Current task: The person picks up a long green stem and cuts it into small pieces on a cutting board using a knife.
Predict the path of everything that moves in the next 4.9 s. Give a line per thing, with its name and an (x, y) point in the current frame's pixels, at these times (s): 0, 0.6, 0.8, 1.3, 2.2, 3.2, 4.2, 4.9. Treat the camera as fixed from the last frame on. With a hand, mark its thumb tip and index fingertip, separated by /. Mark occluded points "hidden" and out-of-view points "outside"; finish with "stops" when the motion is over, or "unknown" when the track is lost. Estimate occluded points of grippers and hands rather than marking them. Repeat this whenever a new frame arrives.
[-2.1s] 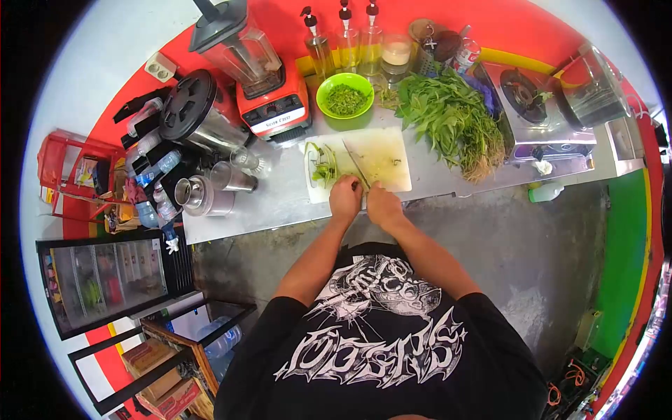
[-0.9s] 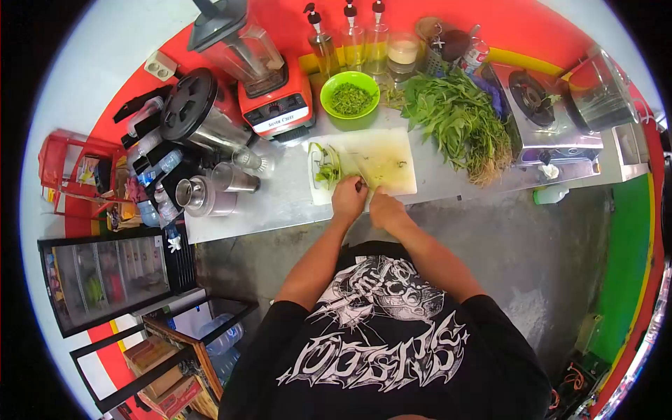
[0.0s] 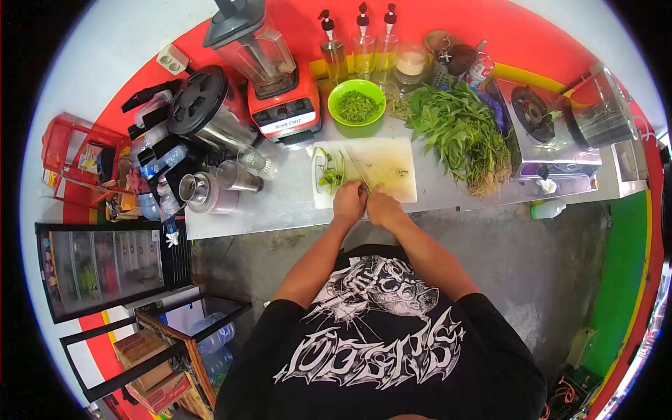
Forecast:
kitchen knife: (359, 172) (375, 169) (362, 177) (368, 181) (401, 172) (393, 179) (386, 169) (384, 174)
left hand: (364, 190)/(362, 188) (344, 184)/(345, 180) (330, 185)/(331, 180) (338, 191)/(335, 190) (345, 198)/(348, 188) (351, 195)/(353, 192) stops
right hand: (374, 206)/(380, 192) (381, 198)/(387, 190) (369, 205)/(379, 200) (374, 206)/(383, 200) (405, 197)/(413, 196) (401, 203)/(409, 205) (390, 192)/(402, 189) (386, 200)/(397, 194)

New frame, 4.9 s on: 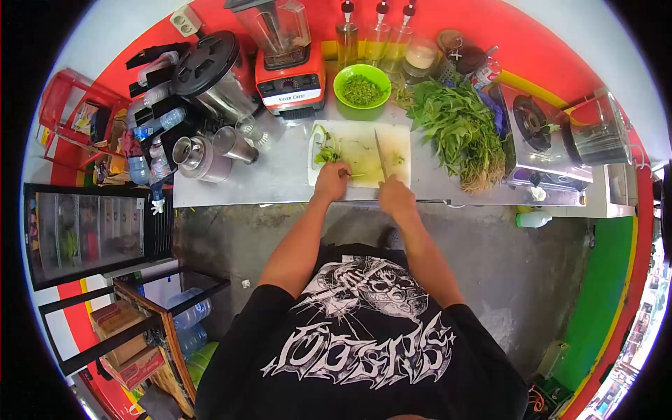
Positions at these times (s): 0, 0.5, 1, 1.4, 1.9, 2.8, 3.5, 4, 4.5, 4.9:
kitchen knife: (381, 159) (378, 157) (376, 155) (375, 155) (375, 158) (372, 158) (369, 155) (367, 155) stops
right hand: (380, 183)/(392, 180) (377, 184)/(388, 185) (375, 180)/(386, 183) (374, 182)/(385, 182) (376, 185)/(388, 186) (374, 183)/(384, 185) (370, 179)/(381, 181) (370, 181)/(381, 181) stops

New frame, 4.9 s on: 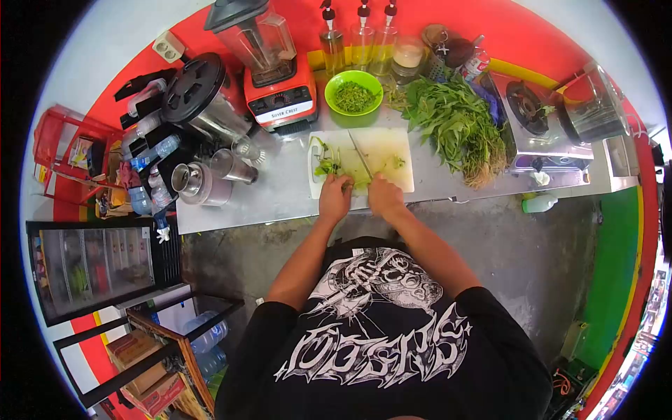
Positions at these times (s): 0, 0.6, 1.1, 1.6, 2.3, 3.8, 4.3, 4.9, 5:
left hand: (349, 186)/(350, 180) (349, 184)/(349, 178) (349, 185)/(350, 180) (349, 185)/(349, 178) (349, 184)/(349, 178) (364, 179)/(363, 174) stops
right hand: (370, 184)/(380, 183) (369, 192)/(378, 188) (365, 185)/(377, 183) (364, 185)/(377, 182) (362, 186)/(374, 185) (379, 193)/(388, 188) (382, 193)/(389, 184) (382, 200)/(389, 186) (381, 201)/(388, 187)

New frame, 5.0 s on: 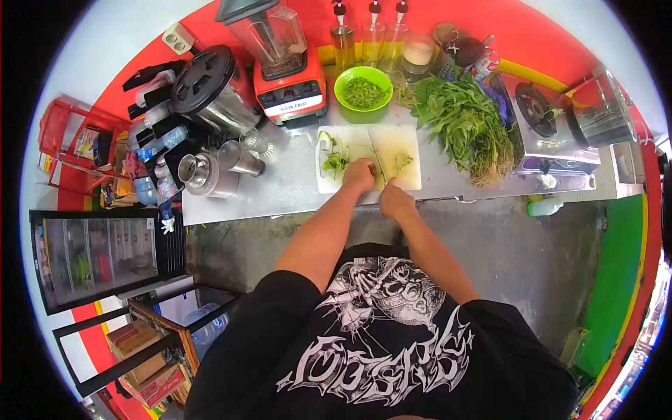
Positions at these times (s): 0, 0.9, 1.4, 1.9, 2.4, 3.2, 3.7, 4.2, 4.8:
kitchen knife: (378, 157) (376, 157) (375, 155) (373, 157) (372, 156) (371, 158) (369, 160) (368, 157) (366, 147)
right hand: (388, 198)/(396, 184) (387, 195)/(395, 182) (384, 191)/(391, 181) (384, 195)/(392, 184) (382, 191)/(389, 179) (382, 192)/(389, 182) (377, 194)/(385, 186) (373, 190)/(383, 183) (379, 178)/(383, 179)

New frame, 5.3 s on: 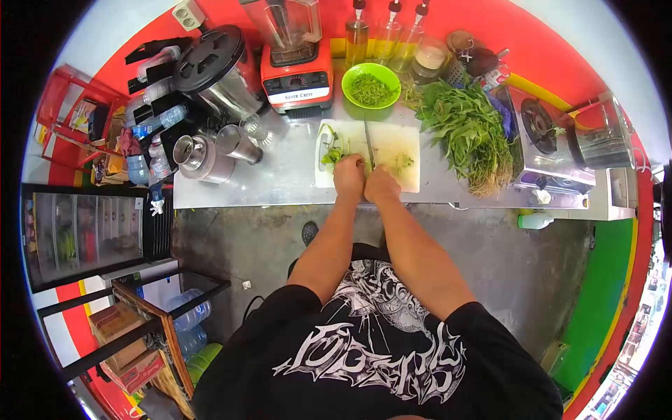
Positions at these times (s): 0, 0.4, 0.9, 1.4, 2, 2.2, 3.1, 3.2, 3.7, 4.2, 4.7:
kitchen knife: (370, 146) (369, 148) (369, 150) (369, 150) (369, 149) (369, 150) (366, 149) (366, 148) (365, 152) (386, 151) (378, 154)
left hand: (361, 162)/(362, 159) (360, 161)/(360, 157) (361, 160)/(362, 158) (363, 160)/(363, 157) (361, 160)/(363, 159) (362, 158)/(364, 157) (361, 158)/(363, 156) (362, 157)/(363, 156) (341, 147)/(342, 144) (351, 160)/(349, 150) (357, 163)/(358, 156)
right hand: (370, 179)/(381, 173) (367, 183)/(378, 175) (370, 188)/(379, 174) (373, 191)/(380, 176) (376, 185)/(384, 172) (375, 189)/(384, 176) (372, 186)/(382, 172) (373, 185)/(384, 173) (366, 179)/(376, 176) (387, 176)/(394, 177) (380, 172)/(389, 178)

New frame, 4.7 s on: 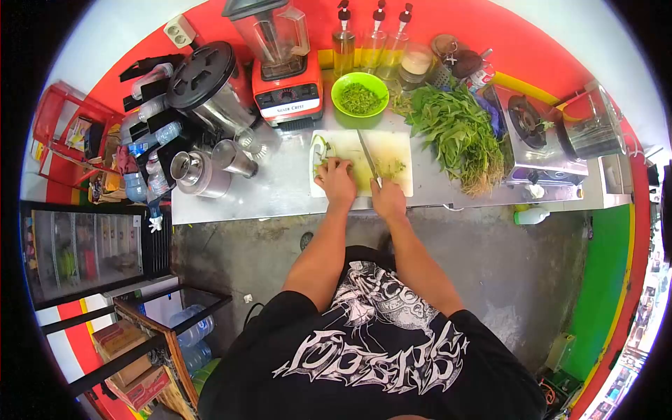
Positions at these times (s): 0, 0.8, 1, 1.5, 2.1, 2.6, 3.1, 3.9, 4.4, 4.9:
kitchen knife: (371, 161) (366, 159) (367, 160) (368, 162) (367, 166) (365, 164) (362, 162) (359, 158) (354, 164) (350, 161)
long green stem: (352, 167) (363, 172) (363, 172) (364, 172) (366, 176) (364, 178) (363, 177) (360, 178) (356, 181) (353, 181)
left hand: (350, 171)/(351, 164) (354, 171)/(358, 169) (353, 170)/(357, 167) (356, 172)/(359, 170) (358, 174)/(361, 170) (355, 179)/(361, 173) (356, 183)/(360, 174) (353, 180)/(357, 176) (352, 179)/(353, 176) (352, 181)/(348, 178)
right hand: (373, 179)/(382, 184) (369, 183)/(379, 187) (368, 186)/(379, 188) (372, 186)/(380, 192) (370, 190)/(379, 195) (368, 189)/(377, 194) (365, 185)/(374, 190) (363, 183)/(373, 184) (362, 195)/(371, 191) (361, 189)/(368, 188)

